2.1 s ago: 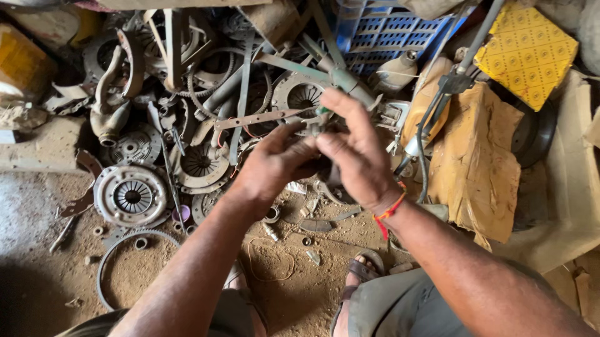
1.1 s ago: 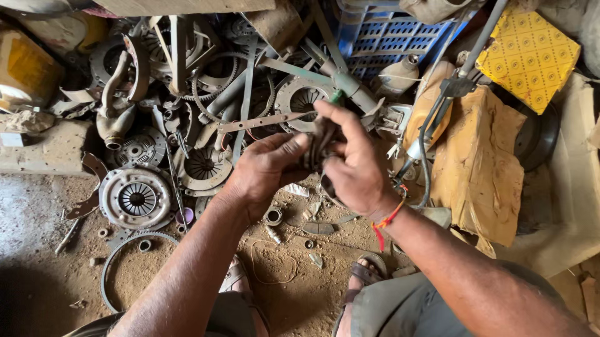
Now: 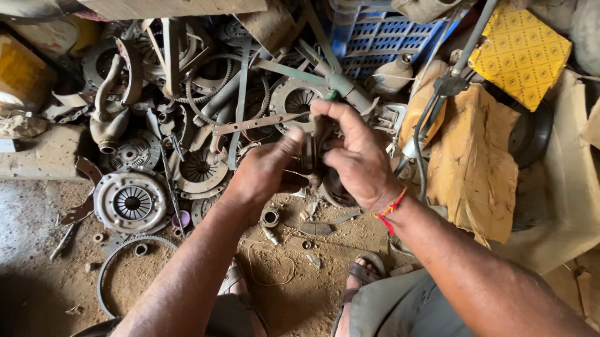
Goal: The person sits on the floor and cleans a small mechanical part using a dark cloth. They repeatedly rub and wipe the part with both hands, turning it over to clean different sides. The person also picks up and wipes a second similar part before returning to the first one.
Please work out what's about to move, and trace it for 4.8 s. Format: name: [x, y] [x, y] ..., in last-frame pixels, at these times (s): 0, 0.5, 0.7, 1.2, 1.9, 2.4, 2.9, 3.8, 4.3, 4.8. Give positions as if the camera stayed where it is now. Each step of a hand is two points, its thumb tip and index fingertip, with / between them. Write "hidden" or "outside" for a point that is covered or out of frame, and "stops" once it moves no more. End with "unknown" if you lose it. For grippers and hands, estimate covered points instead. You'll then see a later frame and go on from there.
small round metal bearing: [307, 152] [317, 139] [313, 145] [300, 145] [301, 151] [282, 148] [283, 144] [285, 149] [288, 164] [286, 160]
dark brown cloth rag: [328, 154] [336, 173] [332, 177] [342, 147] [327, 153] [291, 149] [296, 146] [319, 158] [317, 174] [311, 170]
left hand: [293, 131]/[304, 158] [320, 160]/[302, 129] [326, 162]/[310, 138] [305, 165]/[293, 126] [317, 169]/[295, 136] [305, 157]/[279, 110] [292, 147]/[268, 104] [305, 149]/[299, 138] [306, 143]/[310, 152] [281, 134]/[292, 134]
right hand: [325, 158]/[315, 108] [336, 149]/[328, 99] [333, 149]/[325, 108] [355, 128]/[346, 93] [319, 142]/[314, 110] [303, 174]/[288, 124] [304, 166]/[294, 122] [346, 117]/[348, 117] [330, 132]/[328, 131] [323, 133]/[318, 142]

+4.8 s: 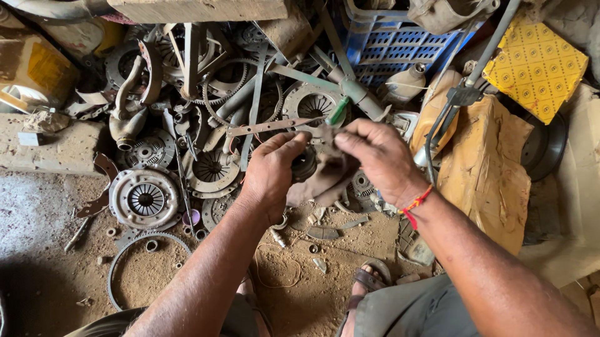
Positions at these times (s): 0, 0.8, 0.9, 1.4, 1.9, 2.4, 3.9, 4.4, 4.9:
small round metal bearing: [302, 163] [324, 150] [321, 146] [327, 150] [328, 146] [335, 144] [325, 185] [341, 138] [329, 140]
dark brown cloth rag: [326, 173] [334, 187] [331, 186] [330, 183] [333, 180] [330, 188] [229, 123] [61, 131] [328, 174]
left hand: [299, 137]/[309, 138] [309, 161]/[314, 118] [306, 158]/[309, 120] [311, 154]/[310, 110] [330, 152]/[313, 128] [328, 149]/[327, 137] [125, 68]/[130, 66] [139, 91]/[141, 75] [316, 149]/[318, 146]
right hand: [340, 137]/[334, 146] [335, 151]/[334, 146] [334, 152]/[329, 144] [339, 148]/[349, 130] [352, 153]/[347, 121] [356, 149]/[350, 120] [315, 206]/[318, 189] [334, 153]/[335, 139] [350, 130]/[322, 143]

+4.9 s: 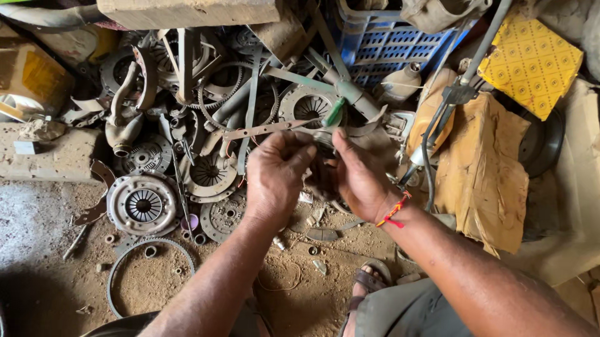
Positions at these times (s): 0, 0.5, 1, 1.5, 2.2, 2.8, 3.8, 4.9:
small round metal bearing: [322, 142] [312, 145] [310, 153] [305, 152] [311, 149] [317, 151] [320, 156] [316, 179]
dark brown cloth rag: [322, 176] [313, 223] [323, 188] [327, 189] [325, 193] [326, 186] [320, 196] [138, 94]
left hand: [309, 152]/[311, 148] [308, 157]/[303, 134] [310, 157]/[297, 154] [302, 151]/[298, 141] [313, 161]/[307, 140] [307, 152]/[308, 138] [302, 154]/[304, 145] [139, 86]/[123, 78]
right hand: [342, 131]/[314, 145] [331, 139]/[316, 150] [333, 139]/[317, 153] [320, 158]/[317, 152] [329, 154]/[326, 143] [330, 154]/[328, 144] [326, 153]/[316, 138] [311, 163]/[305, 172]

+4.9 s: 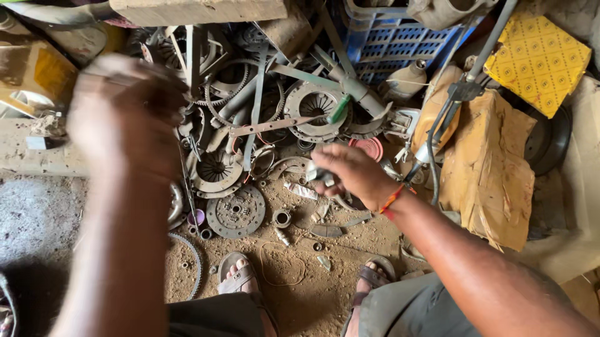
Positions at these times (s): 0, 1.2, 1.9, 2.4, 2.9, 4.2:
small round metal bearing: [321, 174] [293, 116] [296, 137] [298, 141] [298, 138] [289, 138]
dark brown cloth rag: [150, 89] [310, 177] [332, 158] [350, 151] [348, 149] [330, 154]
left hand: [150, 82]/[137, 73] [294, 130]/[294, 125] [283, 123]/[296, 131] [320, 152]/[306, 141] [320, 156]/[308, 137] [266, 122]/[288, 129]
right hand: [316, 159]/[310, 167] [320, 164]/[315, 158] [348, 135]/[344, 124] [377, 112]/[373, 100] [378, 112]/[377, 100] [338, 142]/[333, 149]

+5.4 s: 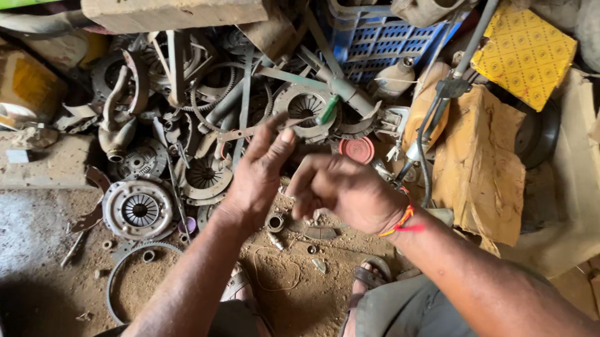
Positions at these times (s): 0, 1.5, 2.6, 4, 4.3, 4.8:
small round metal bearing: [289, 150] [304, 136] [299, 170] [295, 155] [278, 140] [248, 114]
dark brown cloth rag: [307, 173] [304, 168] [309, 187] [299, 188] [282, 192] [290, 195]
left hand: [290, 133]/[288, 114] [288, 126]/[294, 121] [297, 143]/[295, 158] [295, 130]/[296, 131] [299, 135]/[304, 140] [232, 97]/[254, 106]
right hand: [317, 187]/[297, 202] [321, 178]/[303, 184] [300, 231]/[303, 218] [311, 192]/[302, 199] [305, 219]/[303, 210] [311, 198]/[318, 204]

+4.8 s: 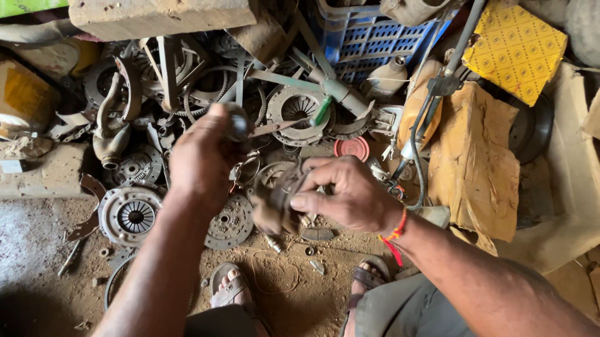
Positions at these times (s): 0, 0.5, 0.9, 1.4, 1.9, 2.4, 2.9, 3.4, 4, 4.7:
small round metal bearing: [235, 123] [265, 150] [283, 163] [280, 147] [296, 150] [258, 137] [297, 156] [298, 145] [308, 137] [303, 129]
dark brown cloth rag: [279, 201] [324, 172] [313, 179] [288, 181] [309, 224] [319, 189] [329, 164] [328, 188] [322, 182] [328, 144]
left hand: [219, 107]/[242, 114] [248, 140]/[273, 130] [263, 151]/[278, 114] [254, 128]/[279, 147] [276, 135]/[290, 124] [226, 124]/[257, 125] [265, 137]/[293, 132] [283, 141]/[296, 126] [276, 141]/[292, 138] [288, 143]/[287, 138]
right hand: [300, 204]/[309, 210] [335, 130]/[337, 145] [314, 171]/[298, 122] [301, 190]/[272, 142] [316, 186]/[303, 124] [316, 169]/[303, 137] [298, 176]/[305, 137] [314, 157]/[318, 146] [334, 129]/[321, 126] [315, 146]/[320, 132]

